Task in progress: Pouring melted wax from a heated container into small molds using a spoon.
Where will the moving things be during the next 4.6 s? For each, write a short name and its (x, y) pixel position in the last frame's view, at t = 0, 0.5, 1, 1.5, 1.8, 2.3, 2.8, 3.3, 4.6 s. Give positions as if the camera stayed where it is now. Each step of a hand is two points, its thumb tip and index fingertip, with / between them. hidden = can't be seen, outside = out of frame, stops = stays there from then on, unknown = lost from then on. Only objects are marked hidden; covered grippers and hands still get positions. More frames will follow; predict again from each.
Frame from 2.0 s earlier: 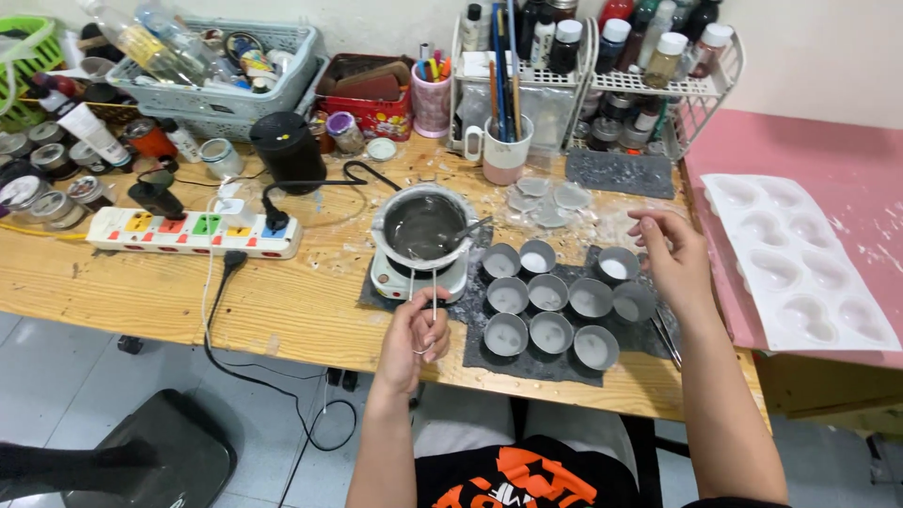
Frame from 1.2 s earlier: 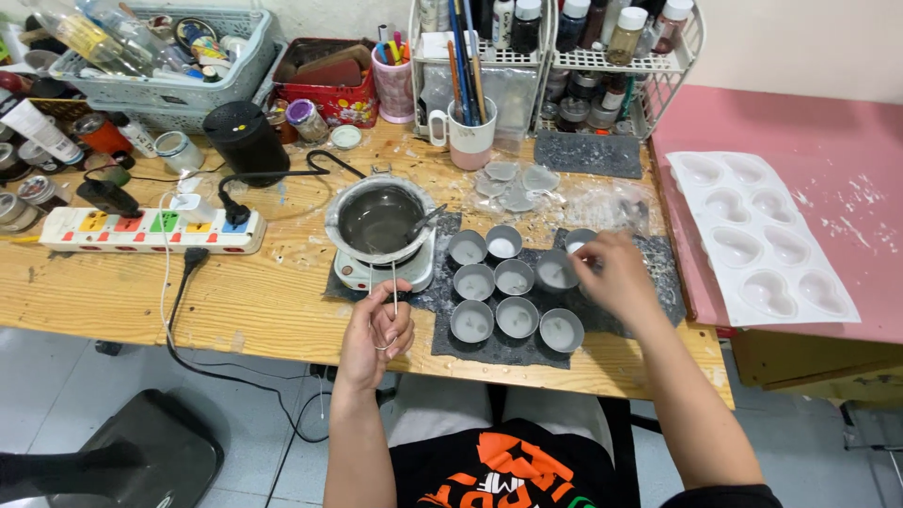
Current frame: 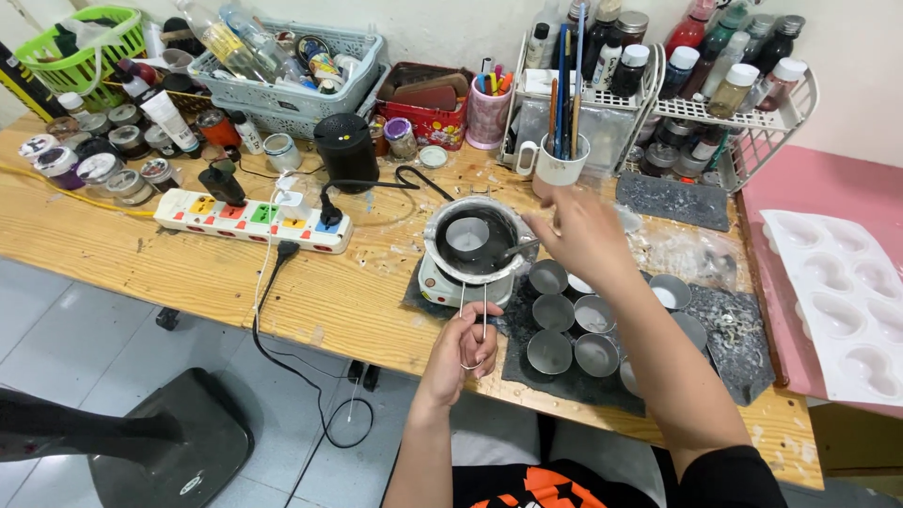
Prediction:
small metal cup mold: (467, 236) (467, 236) (459, 255) (467, 255) (468, 256) (463, 239) (475, 238) (482, 244) (478, 236)
metal spoon: (516, 250) (503, 235) (504, 240) (495, 216) (497, 233) (483, 237) (493, 238) (499, 242) (497, 234)
right hand: (525, 220)/(547, 208) (535, 230)/(525, 220) (538, 226)/(528, 223) (549, 220)/(537, 211) (527, 248)/(517, 235) (517, 263)/(505, 247) (522, 259)/(508, 247) (524, 262)/(514, 250) (538, 264)/(514, 246)

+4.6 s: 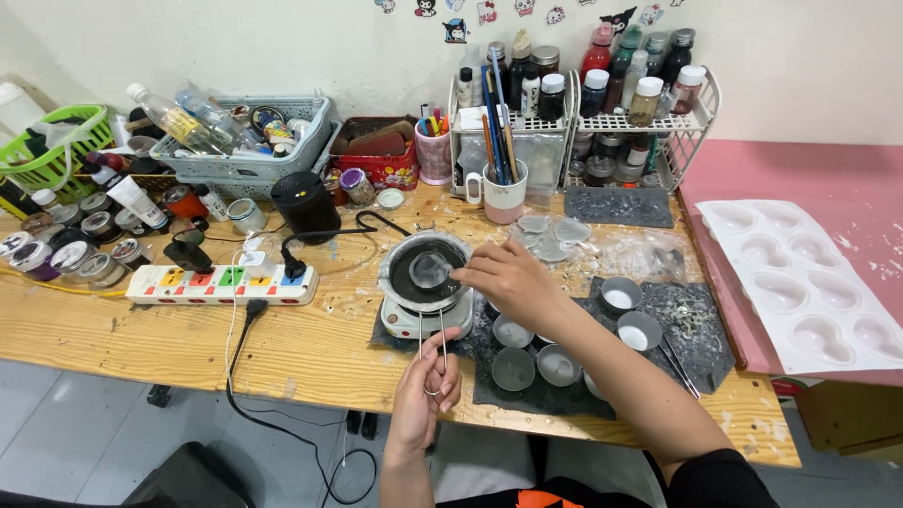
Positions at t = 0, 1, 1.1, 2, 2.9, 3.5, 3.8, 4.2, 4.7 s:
small metal cup mold: (429, 270) (438, 278) (435, 273) (420, 282) (436, 276) (436, 276) (416, 282) (439, 277) (435, 275)

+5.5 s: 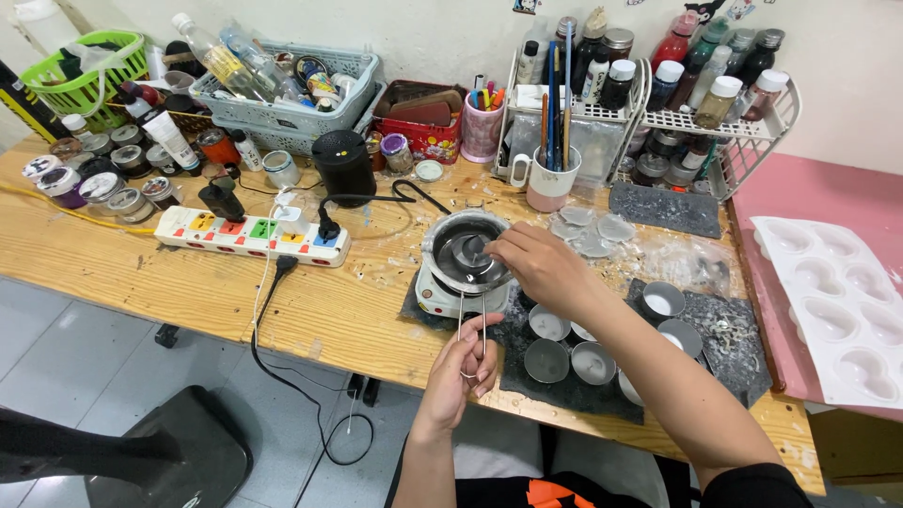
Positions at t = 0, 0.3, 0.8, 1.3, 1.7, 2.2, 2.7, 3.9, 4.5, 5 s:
small metal cup mold: (473, 253) (471, 254) (473, 258) (475, 254) (482, 258) (476, 272) (481, 271) (482, 268) (478, 273) (479, 265)
metal spoon: (480, 247) (477, 251) (478, 248) (490, 251) (494, 251) (497, 274) (490, 266) (493, 268) (500, 279) (505, 229)
right hand: (504, 265)/(490, 251) (489, 263)/(486, 253) (490, 245)/(488, 237) (510, 270)/(501, 257) (515, 291)/(503, 274) (530, 318)/(512, 306) (517, 293)/(504, 278) (526, 315)/(504, 298) (531, 327)/(516, 314) (540, 282)/(532, 265)

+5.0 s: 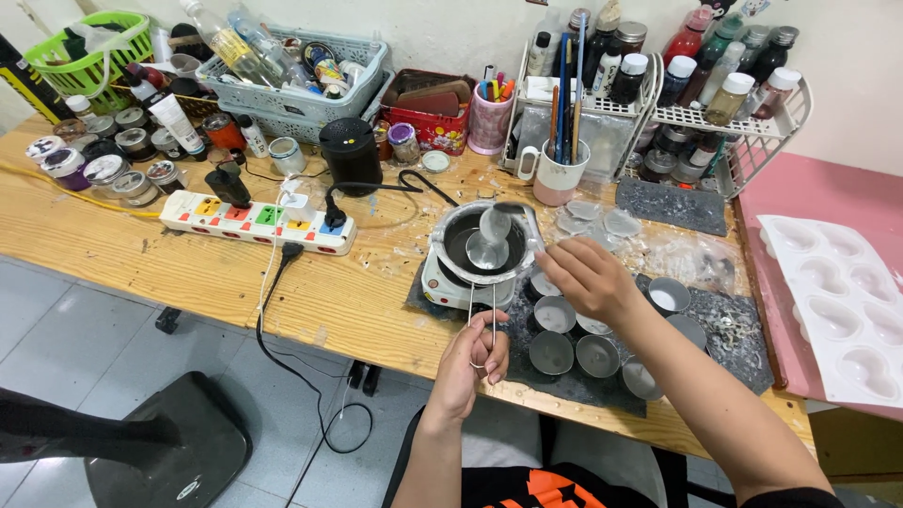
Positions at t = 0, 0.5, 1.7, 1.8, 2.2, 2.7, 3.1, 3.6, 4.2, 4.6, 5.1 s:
metal spoon: (514, 216) (505, 220) (484, 248) (486, 248) (506, 232) (484, 245) (500, 245) (519, 244) (506, 239) (491, 246) (497, 249)
right hand: (547, 270)/(540, 251) (532, 271)/(516, 256) (504, 267)/(492, 256) (502, 253)/(496, 244) (534, 265)/(524, 251) (493, 261)/(494, 253) (493, 247)/(491, 241) (546, 212)/(535, 223) (536, 217)/(530, 220) (511, 264)/(502, 254) (481, 260)/(483, 251)

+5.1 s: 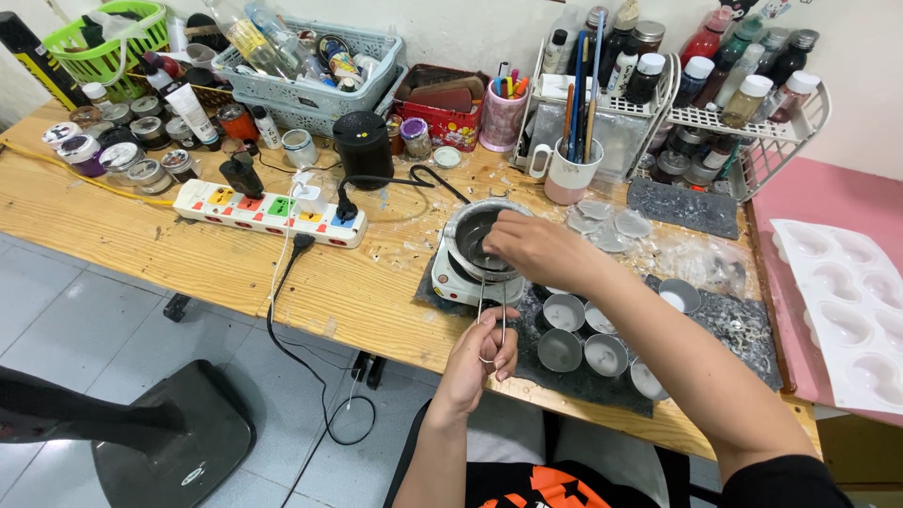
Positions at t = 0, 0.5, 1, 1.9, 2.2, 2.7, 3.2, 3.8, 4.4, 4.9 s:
metal spoon: (508, 246) (515, 249) (526, 255) (521, 241) (529, 243) (534, 243) (537, 234) stops
metal tweezers: hidden (725, 374) (725, 374) (725, 374) (725, 374) (725, 374) (725, 374) (779, 332) (520, 223) (504, 226)
right hand: (492, 256)/(494, 248) (531, 279)/(523, 262) (548, 298)/(538, 282) (545, 290)/(532, 271) (557, 263)/(550, 250) (547, 224)/(545, 206) (760, 264)/(752, 257) (756, 344)/(769, 342) (529, 229)/(537, 218) (509, 217)/(513, 209)

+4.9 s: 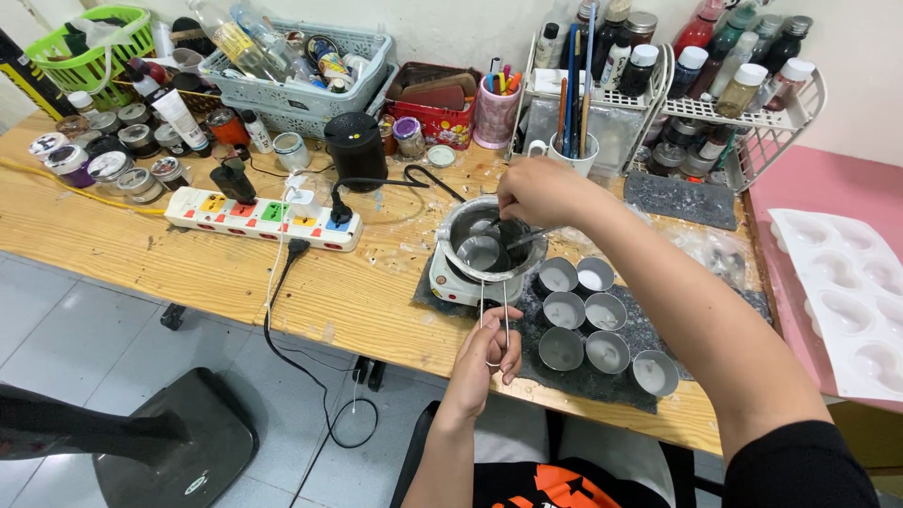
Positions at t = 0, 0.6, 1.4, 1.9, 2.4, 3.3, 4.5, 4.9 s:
small metal cup mold: (480, 253) (487, 247) (487, 243) (493, 252) (510, 251) (525, 259) (633, 217) (648, 292)
metal tweezers: (502, 229) (510, 233) (516, 226) (526, 259) (551, 269) (571, 290) (694, 227) (692, 295)
right hand: (507, 218)/(511, 210) (518, 232)/(525, 224) (523, 228)/(530, 221) (561, 293)/(546, 268) (564, 288)/(566, 276) (570, 294)/(575, 286) (686, 233)/(695, 233) (690, 301)/(697, 299)

